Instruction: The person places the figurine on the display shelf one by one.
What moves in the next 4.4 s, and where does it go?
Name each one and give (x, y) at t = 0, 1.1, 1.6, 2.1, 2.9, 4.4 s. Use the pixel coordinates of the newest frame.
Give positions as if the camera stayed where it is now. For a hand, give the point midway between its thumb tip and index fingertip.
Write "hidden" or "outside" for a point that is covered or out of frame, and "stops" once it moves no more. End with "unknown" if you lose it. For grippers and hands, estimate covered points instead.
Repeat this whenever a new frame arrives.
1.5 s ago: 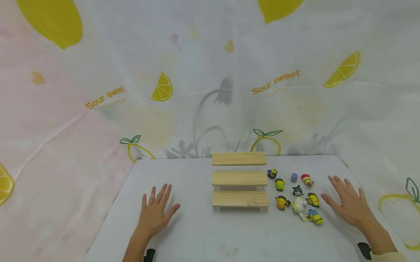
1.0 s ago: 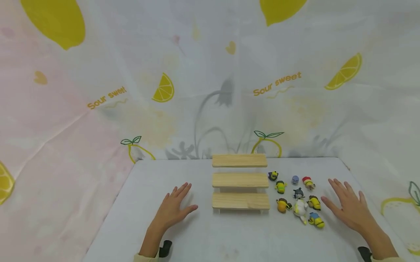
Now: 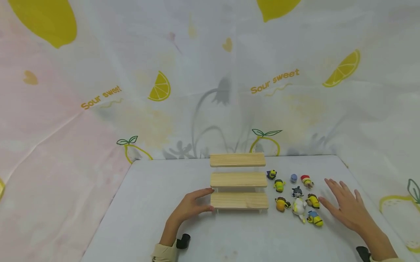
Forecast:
yellow minion figurine in blue overalls: (315, 219) (315, 219) (312, 214) (316, 211) (304, 202) (246, 192)
right hand: (318, 190) (311, 222) (311, 220) (313, 213) (301, 201) (244, 193)

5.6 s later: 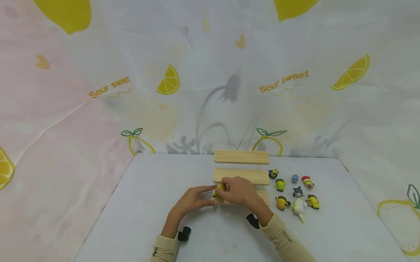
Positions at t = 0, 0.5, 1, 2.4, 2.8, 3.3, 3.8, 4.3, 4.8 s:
right hand: (218, 191) (217, 193) (215, 194) (214, 190) (213, 190) (215, 192) (220, 198) stops

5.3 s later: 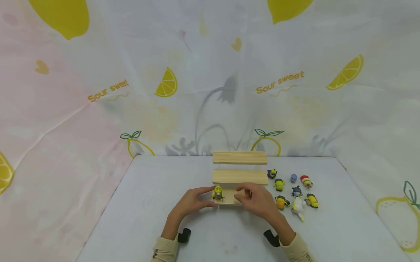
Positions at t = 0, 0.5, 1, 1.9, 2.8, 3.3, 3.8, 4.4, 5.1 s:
orange and yellow minion figurine: (282, 202) (282, 202) (282, 202) (281, 203) (281, 197) (281, 194) (276, 193) (257, 192) (243, 194)
right hand: (232, 195) (257, 198) (270, 203) (275, 209) (278, 199) (278, 194) (274, 191) (255, 189) (239, 193)

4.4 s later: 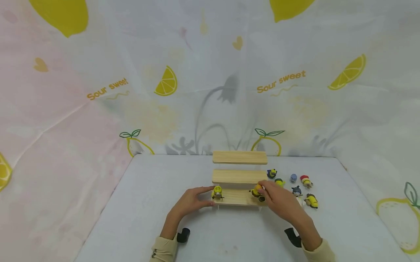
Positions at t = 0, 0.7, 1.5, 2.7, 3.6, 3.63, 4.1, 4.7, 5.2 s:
orange and yellow minion figurine: (257, 192) (243, 194) (239, 195) stops
right hand: (255, 189) (238, 194) (235, 194) (234, 194) (236, 196) (237, 196) (253, 197) (273, 207) (286, 215)

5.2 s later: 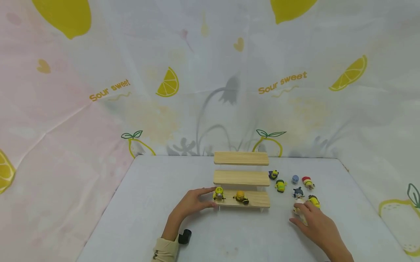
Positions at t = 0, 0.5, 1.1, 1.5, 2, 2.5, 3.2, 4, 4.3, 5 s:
white long-eared figurine: (299, 205) (299, 205) (299, 208) (296, 204) (291, 207) (280, 196) (263, 195) stops
right hand: (288, 216) (298, 224) (304, 223) (302, 213) (295, 201) (284, 191) (268, 189) (265, 189) (271, 191) (286, 196)

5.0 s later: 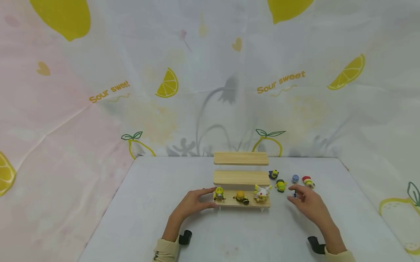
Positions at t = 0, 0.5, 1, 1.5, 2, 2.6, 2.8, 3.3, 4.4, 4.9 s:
yellow minion figurine with dark trim: (313, 201) (313, 201) (314, 201) (315, 201) (314, 200) (311, 197) (310, 195) (299, 188) (238, 173) (221, 173)
right hand: (286, 195) (303, 201) (312, 207) (317, 209) (319, 209) (316, 200) (316, 198) (304, 188) (240, 172) (222, 170)

